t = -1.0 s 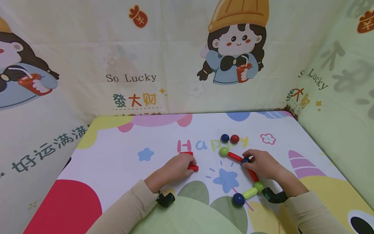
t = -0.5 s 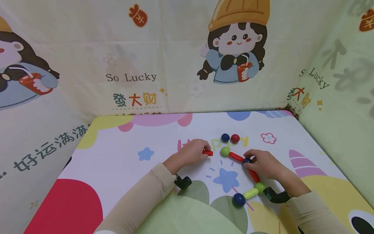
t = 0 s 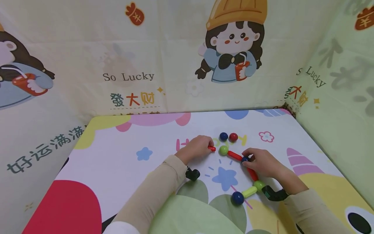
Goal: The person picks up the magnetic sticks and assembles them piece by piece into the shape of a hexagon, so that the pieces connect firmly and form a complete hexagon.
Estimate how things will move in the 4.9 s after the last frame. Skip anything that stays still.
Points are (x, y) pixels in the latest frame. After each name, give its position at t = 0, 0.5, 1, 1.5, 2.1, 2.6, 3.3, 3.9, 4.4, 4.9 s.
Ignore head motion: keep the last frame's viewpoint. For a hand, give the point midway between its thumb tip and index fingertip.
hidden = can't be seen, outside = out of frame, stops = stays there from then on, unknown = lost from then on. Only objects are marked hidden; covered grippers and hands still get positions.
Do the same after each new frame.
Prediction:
magnetic stick-and-ball chain: (250, 170) (250, 170) (251, 170) (251, 171) (252, 171) (252, 171) (253, 173) (254, 174) (257, 176) (258, 177)
red magnetic stick: (211, 149) (214, 150) (216, 150) (216, 152) (213, 152) (214, 152) (214, 152) (216, 148) (221, 149) (222, 150)
left hand: (213, 150) (215, 151) (217, 151) (217, 153) (202, 149) (190, 152) (187, 155) (191, 151) (205, 142) (212, 142)

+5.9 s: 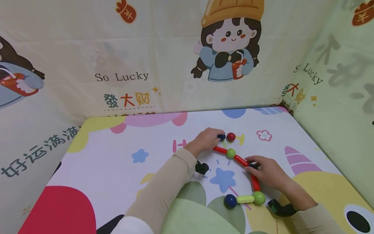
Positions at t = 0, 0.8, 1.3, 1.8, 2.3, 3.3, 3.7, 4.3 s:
dark blue magnetic ball: (221, 137) (212, 139) (207, 144) (207, 145) (209, 146) (209, 149) stops
left hand: (223, 138) (215, 140) (210, 146) (211, 148) (212, 149) (212, 152) stops

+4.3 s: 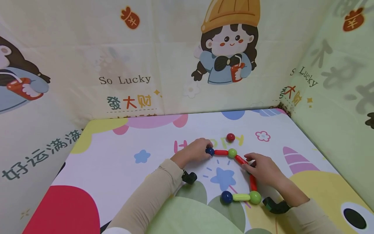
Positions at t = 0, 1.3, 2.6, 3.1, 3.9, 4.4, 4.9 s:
magnetic stick-and-ball chain: (252, 179) (252, 178) (254, 183) (255, 183) (254, 187) stops
red magnetic stick: (221, 153) (221, 153) (229, 156) stops
red magnetic stick: hidden hidden (186, 159) (196, 154) (206, 149) (210, 149) (212, 150)
dark blue magnetic ball: (210, 151) (209, 153) (218, 151) stops
left hand: (212, 153) (193, 154) (185, 161) (196, 157) (207, 152) (211, 152) (212, 152)
right hand: (244, 165) (234, 158) (241, 165) (241, 165) (242, 168) stops

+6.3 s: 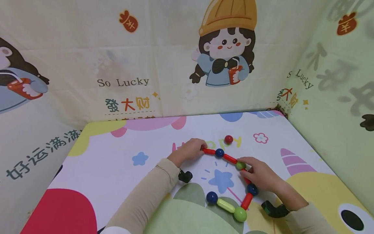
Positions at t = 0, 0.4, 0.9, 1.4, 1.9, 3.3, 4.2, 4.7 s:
magnetic stick-and-ball chain: (252, 189) (252, 191) (250, 195) stops
red magnetic stick: (209, 151) (210, 151) (212, 151) (213, 152) (216, 153) (217, 153) (212, 152) (211, 153)
red magnetic ball: (228, 140) (228, 140) (228, 140) (228, 140) (228, 140) (221, 142) (200, 142) (200, 150)
left hand: (205, 152) (207, 152) (209, 150) (213, 147) (230, 140) (224, 142) (204, 143) (203, 151)

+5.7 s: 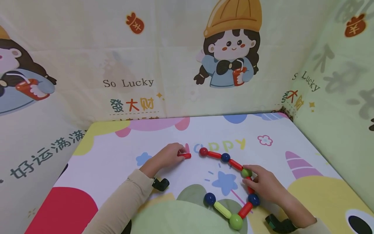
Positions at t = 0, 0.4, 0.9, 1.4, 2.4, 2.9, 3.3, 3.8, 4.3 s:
red magnetic stick: (185, 156) (186, 159) (194, 171) (200, 162) (199, 161) (198, 170) (198, 170) (199, 172) (203, 173)
red magnetic ball: (203, 151) (203, 152) (203, 152) (203, 152) (203, 154) (202, 159) stops
left hand: (184, 158) (185, 162) (193, 175) (200, 166) (198, 164) (197, 168) (201, 159) (204, 160) (204, 162)
right hand: (243, 177) (243, 177) (243, 177) (243, 177) (243, 177) (243, 176) (238, 178) (216, 201) (213, 208)

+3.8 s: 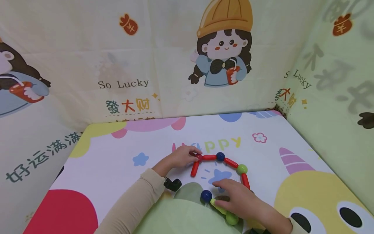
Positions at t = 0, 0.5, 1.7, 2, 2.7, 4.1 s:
magnetic stick-and-ball chain: (248, 192) (249, 195) (246, 184) (241, 171) (226, 151) (226, 155)
red magnetic stick: (231, 163) (231, 162) (226, 157) (217, 150) (198, 149) (200, 143)
red magnetic stick: (209, 157) (209, 158) (205, 158) (198, 157) (190, 164) (190, 154)
red magnetic stick: (195, 169) (199, 170) (200, 174) (199, 174) (203, 179) (197, 173)
dark blue magnetic ball: (220, 157) (220, 157) (214, 153) (206, 151) (190, 155) (191, 145)
red magnetic ball: (198, 157) (198, 159) (195, 162) (190, 163) (191, 176) (189, 164)
left hand: (200, 159) (200, 160) (198, 164) (193, 166) (191, 179) (189, 166)
right hand: (212, 198) (210, 205) (209, 193) (214, 188) (227, 172) (230, 172)

